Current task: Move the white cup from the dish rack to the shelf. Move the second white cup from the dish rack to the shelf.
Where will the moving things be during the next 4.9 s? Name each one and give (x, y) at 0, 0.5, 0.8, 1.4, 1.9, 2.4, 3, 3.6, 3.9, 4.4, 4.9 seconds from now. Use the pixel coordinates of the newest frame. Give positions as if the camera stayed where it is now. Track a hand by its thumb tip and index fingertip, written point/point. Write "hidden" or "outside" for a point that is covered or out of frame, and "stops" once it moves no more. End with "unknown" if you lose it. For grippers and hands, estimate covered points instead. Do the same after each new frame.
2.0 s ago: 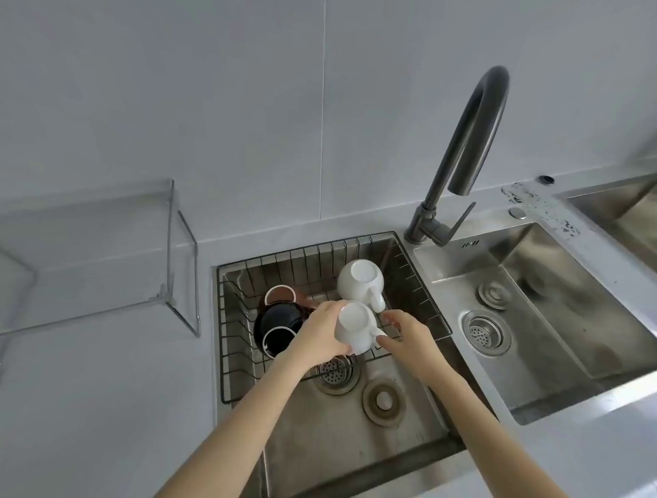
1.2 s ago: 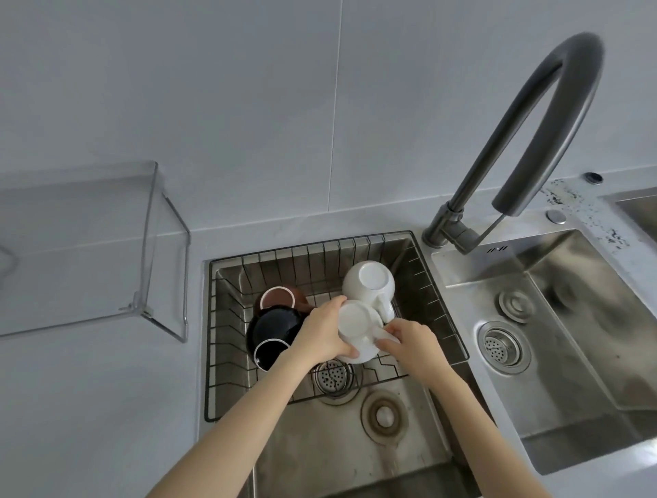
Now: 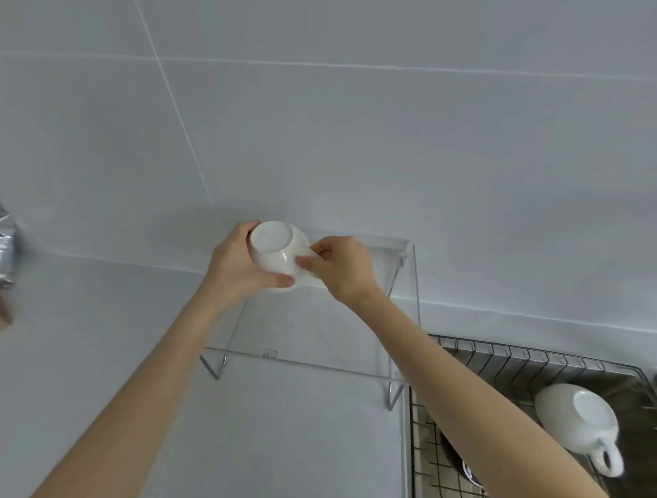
white cup: (279, 254) (257, 245) stops
white cup: (577, 418) (577, 418) (577, 418) (577, 418) (578, 416) (575, 411) (498, 282) (260, 284) (245, 295) (242, 296) (239, 305)
left hand: (293, 280)/(267, 225) (269, 269)/(250, 221) (276, 271)/(242, 210) (586, 390)/(555, 309) (602, 450)/(577, 391) (595, 436)/(572, 381) (529, 329)/(471, 242) (290, 319)/(239, 281) (274, 324)/(217, 289) (271, 326)/(211, 292) (498, 407)/(489, 360)
right hand: (297, 256)/(305, 259) (272, 246)/(280, 248) (288, 253)/(293, 239) (587, 326)/(581, 302) (615, 444)/(619, 437) (608, 440)/(604, 441) (546, 317)/(535, 319) (289, 302)/(287, 315) (272, 311)/(271, 320) (293, 316)/(278, 294) (510, 371)/(499, 337)

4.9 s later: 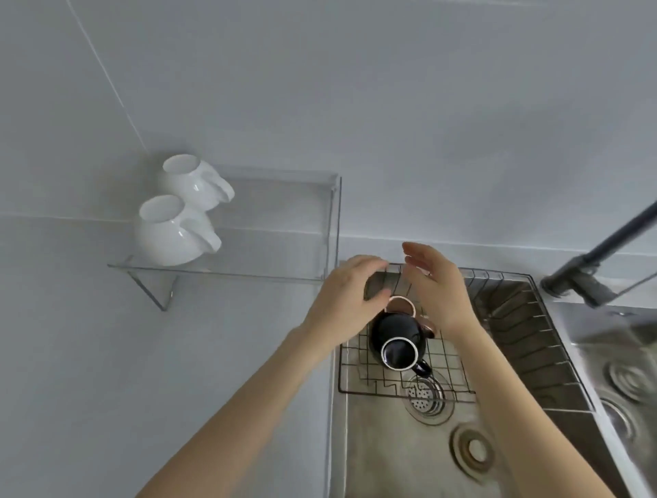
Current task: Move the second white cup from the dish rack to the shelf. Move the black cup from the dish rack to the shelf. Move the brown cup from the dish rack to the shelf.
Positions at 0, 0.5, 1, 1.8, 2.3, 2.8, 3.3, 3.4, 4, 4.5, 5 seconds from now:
black cup: (397, 341) (403, 342) (405, 335) (308, 163) (287, 186) (293, 192) (287, 189) stops
brown cup: (401, 308) (401, 308) (401, 308) (401, 308) (401, 308) (401, 308) (401, 308) (401, 308) (404, 317) (396, 252) (280, 209)
left hand: (391, 288)/(388, 256) (390, 361)/(398, 310) (406, 363)/(401, 302) (323, 186)/(298, 127) (299, 190)/(288, 168) (304, 190)/(296, 168) (384, 215)/(381, 173) (415, 261)/(414, 217) (403, 342)/(389, 288) (404, 282)/(381, 220) (301, 234)/(267, 171)
right hand: (406, 265)/(401, 240) (417, 373)/(420, 364) (422, 363)/(420, 363) (341, 175)/(340, 174) (322, 182)/(317, 182) (331, 182)/(317, 175) (405, 228)/(398, 214) (418, 258)/(412, 244) (419, 327)/(418, 324) (418, 270)/(417, 263) (317, 213)/(316, 209)

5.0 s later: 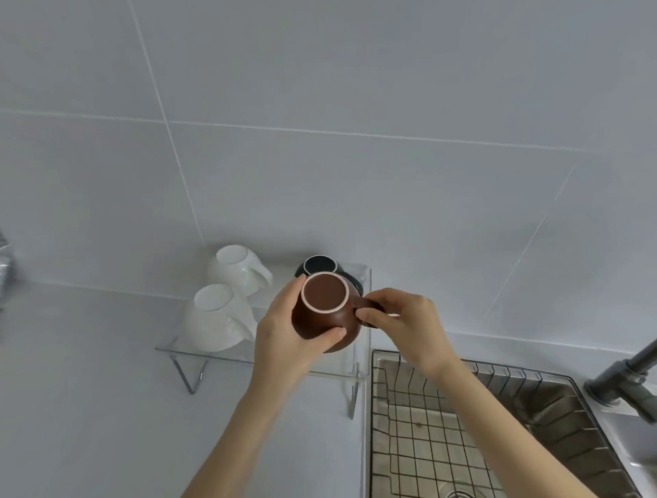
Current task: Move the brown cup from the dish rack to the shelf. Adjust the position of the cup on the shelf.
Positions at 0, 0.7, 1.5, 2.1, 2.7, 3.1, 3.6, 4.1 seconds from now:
brown cup: (326, 311) (315, 331) (310, 330) stops
left hand: (343, 334)/(316, 275) (331, 346)/(301, 301) (322, 330)/(301, 299) (325, 290)/(326, 262) (324, 286)/(326, 260) (282, 258)/(277, 232) (203, 330)/(219, 289) (211, 332)/(211, 296)
right hand: (358, 314)/(357, 310) (343, 328)/(341, 324) (340, 321)/(336, 317) (359, 284)/(354, 283) (361, 281)/(352, 272) (323, 258)/(318, 245) (247, 318)/(251, 317) (252, 319)/(245, 308)

